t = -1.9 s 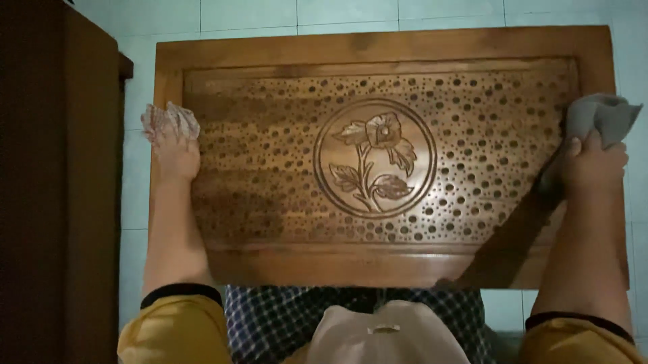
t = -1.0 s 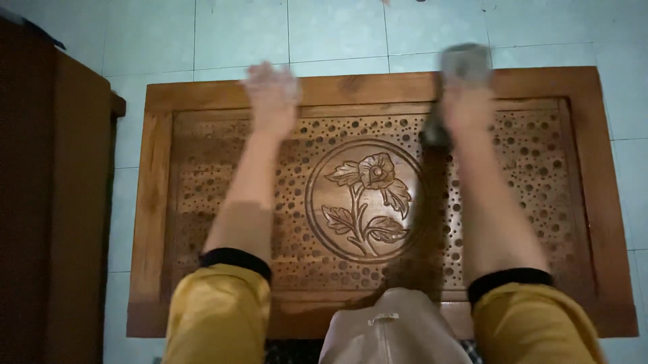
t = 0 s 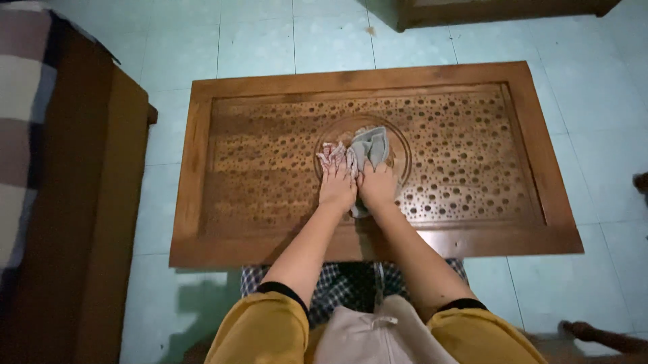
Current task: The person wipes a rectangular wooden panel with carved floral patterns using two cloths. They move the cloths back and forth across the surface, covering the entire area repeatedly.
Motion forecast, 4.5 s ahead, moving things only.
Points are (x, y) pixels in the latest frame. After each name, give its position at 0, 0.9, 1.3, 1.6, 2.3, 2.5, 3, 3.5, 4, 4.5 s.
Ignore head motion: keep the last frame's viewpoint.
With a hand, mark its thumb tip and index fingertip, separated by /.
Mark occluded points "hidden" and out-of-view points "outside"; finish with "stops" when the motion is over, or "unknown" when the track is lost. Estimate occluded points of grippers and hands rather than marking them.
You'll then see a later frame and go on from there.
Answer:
pink patterned cloth: (337, 159) (219, 220) (295, 229) (353, 236) (314, 206) (333, 201) (279, 178) (279, 158) (334, 133) (306, 109)
gray cloth: (371, 150) (509, 204) (454, 224) (385, 224) (390, 199) (370, 193) (448, 168) (458, 147) (365, 125) (429, 100)
left hand: (355, 180)/(350, 170) (242, 227)/(226, 215) (306, 242)/(304, 223) (365, 268)/(359, 253) (333, 219)/(333, 202) (348, 226)/(344, 208) (303, 187)/(292, 172) (289, 174)/(288, 162) (352, 151)/(345, 140) (324, 112)/(320, 102)
right hand: (359, 174)/(367, 162) (494, 220)/(505, 212) (436, 248)/(445, 249) (376, 252)/(383, 236) (380, 224)/(387, 222) (364, 221)/(371, 213) (440, 188)/(445, 191) (448, 170)/(459, 169) (356, 151)/(361, 137) (417, 121)/(425, 124)

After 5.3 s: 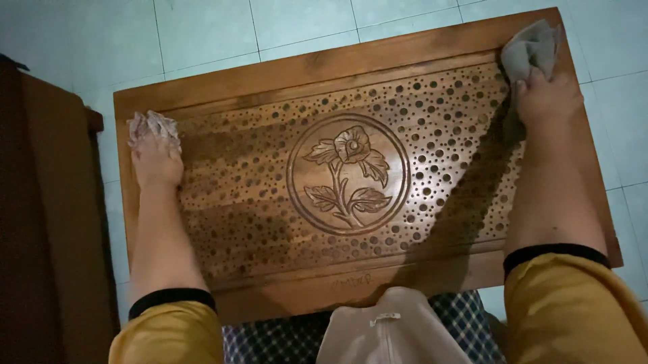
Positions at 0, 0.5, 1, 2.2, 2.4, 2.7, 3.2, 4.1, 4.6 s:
pink patterned cloth: (153, 131) (158, 192) (174, 269) (312, 236) (299, 228) (201, 236) (288, 183) (245, 135) (310, 99)
gray cloth: (530, 54) (543, 127) (552, 204) (363, 221) (379, 209) (520, 185) (373, 156) (427, 94) (347, 81)
left hand: (169, 138)/(149, 113) (176, 199)/(158, 173) (204, 271)/(189, 245) (334, 253)/(334, 226) (318, 245)/(315, 218) (226, 246)/(211, 232) (306, 210)/(299, 190) (266, 157)/(258, 148) (333, 123)/(331, 113)
right hand: (521, 82)/(533, 77) (530, 159)/(542, 147) (529, 225)/(544, 224) (362, 259)/(374, 249) (385, 244)/(394, 232) (499, 207)/(514, 199) (379, 195)/(387, 184) (429, 125)/(437, 120) (344, 116)/(350, 100)

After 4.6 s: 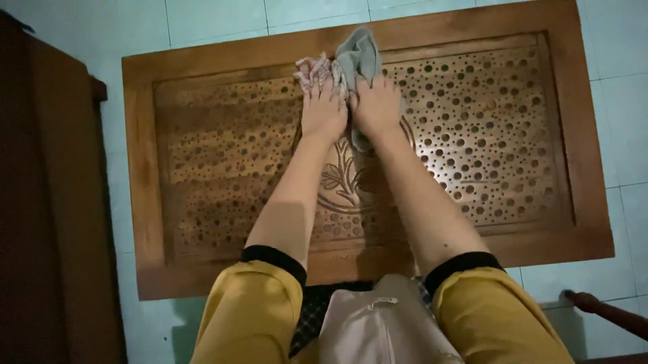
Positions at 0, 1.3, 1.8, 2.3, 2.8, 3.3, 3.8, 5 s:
pink patterned cloth: (320, 75) (173, 220) (325, 219) (327, 262) (322, 260) (318, 231) (256, 250) (227, 205)
gray cloth: (358, 59) (559, 182) (361, 204) (362, 248) (362, 238) (360, 228) (432, 231) (475, 172)
left hand: (342, 100)/(340, 91) (190, 235)/(179, 207) (352, 249)/(348, 221) (344, 298)/(340, 269) (345, 292)/(342, 264) (339, 263)/(332, 238) (279, 259)/(265, 242) (259, 219)/(241, 203)
right hand: (353, 95)/(359, 79) (546, 214)/(554, 198) (356, 241)/(363, 221) (361, 286)/(367, 267) (359, 275)/(366, 257) (359, 263)/(364, 243) (418, 262)/(427, 265) (461, 199)/(475, 194)

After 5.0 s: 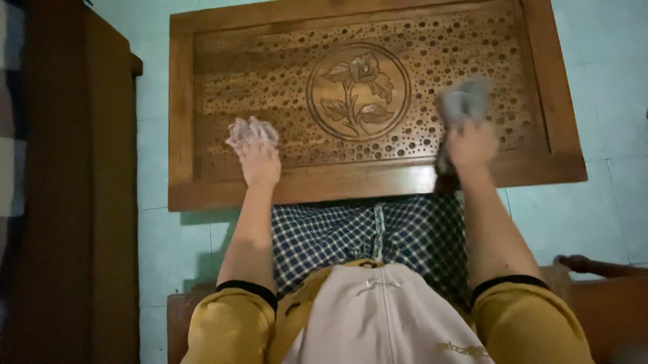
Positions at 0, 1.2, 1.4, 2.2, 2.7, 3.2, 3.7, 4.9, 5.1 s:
pink patterned cloth: (252, 134) (311, 56) (289, 45) (207, 49) (337, 60) (223, 96) (337, 95) (265, 143) (217, 167)
gray cloth: (463, 104) (392, 38) (442, 20) (523, 13) (369, 45) (539, 65) (375, 83) (480, 117) (522, 130)
left hand: (278, 148)/(264, 137) (326, 79)/(318, 68) (316, 63)/(308, 57) (218, 62)/(207, 40) (356, 79)/(349, 70) (239, 111)/(230, 104) (353, 119)/(353, 97) (279, 162)/(271, 156) (237, 178)/(228, 175)
right hand: (451, 128)/(464, 126) (389, 67)/(394, 61) (421, 46)/(433, 44) (510, 38)/(521, 30) (365, 75)/(371, 66) (522, 90)/(537, 77) (372, 114)/(374, 96) (474, 149)/(487, 141) (500, 149)/(513, 141)

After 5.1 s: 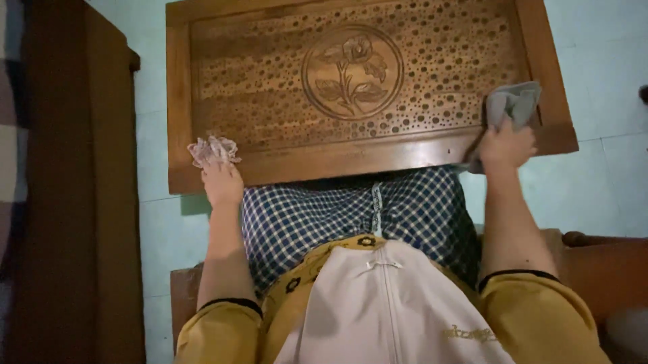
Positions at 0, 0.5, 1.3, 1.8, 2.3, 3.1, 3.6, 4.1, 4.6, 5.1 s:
pink patterned cloth: (214, 152) (299, 146) (303, 142) (305, 135) (296, 140) (293, 137) (294, 138) (296, 138) stops
gray cloth: (511, 105) (362, 127) (576, 97) (559, 6) outside outside outside outside (555, 16) (563, 109)
left hand: (234, 162)/(225, 160) (311, 166)/(309, 150) (309, 136)/(302, 137) (308, 132)/(304, 137) (303, 142)/(296, 143) (305, 136)/(299, 141) (304, 142)/(295, 143) (301, 138)/(298, 143) (303, 138)/(297, 134) (307, 135)/(299, 125)
right hand: (491, 125)/(503, 117) (368, 159)/(375, 151) (552, 110)/(562, 107) (537, 22)/(549, 19) outside outside outside outside (530, 29)/(550, 26) (532, 122)/(550, 126)

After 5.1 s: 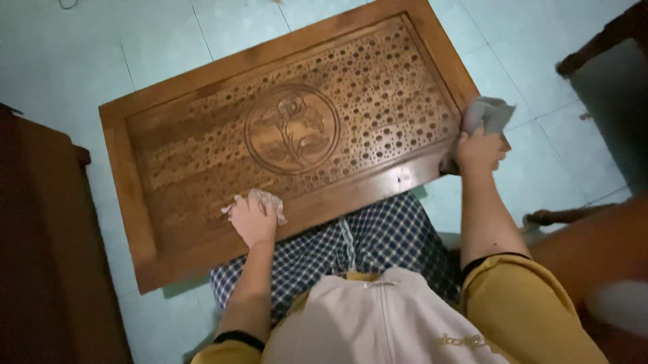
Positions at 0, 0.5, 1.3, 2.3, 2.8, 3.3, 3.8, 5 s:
pink patterned cloth: (259, 204) (280, 206) (177, 255) (156, 249) (147, 251) (138, 253) stops
gray cloth: (486, 117) (318, 178) (347, 158) (211, 187) (164, 201) (121, 217) (97, 190) (277, 53)
left hand: (265, 200)/(254, 193) (295, 212)/(284, 203) (201, 245)/(173, 244) (164, 252)/(127, 252) (162, 255)/(119, 254) (153, 254)/(106, 257) (150, 252)/(112, 253) (144, 256)/(109, 255)
right hand: (464, 134)/(481, 133) (321, 207)/(329, 199) (346, 185)/(353, 169) (231, 200)/(239, 191) (189, 205)/(194, 196) (144, 210)/(150, 202) (110, 192)/(115, 188) (265, 79)/(276, 73)

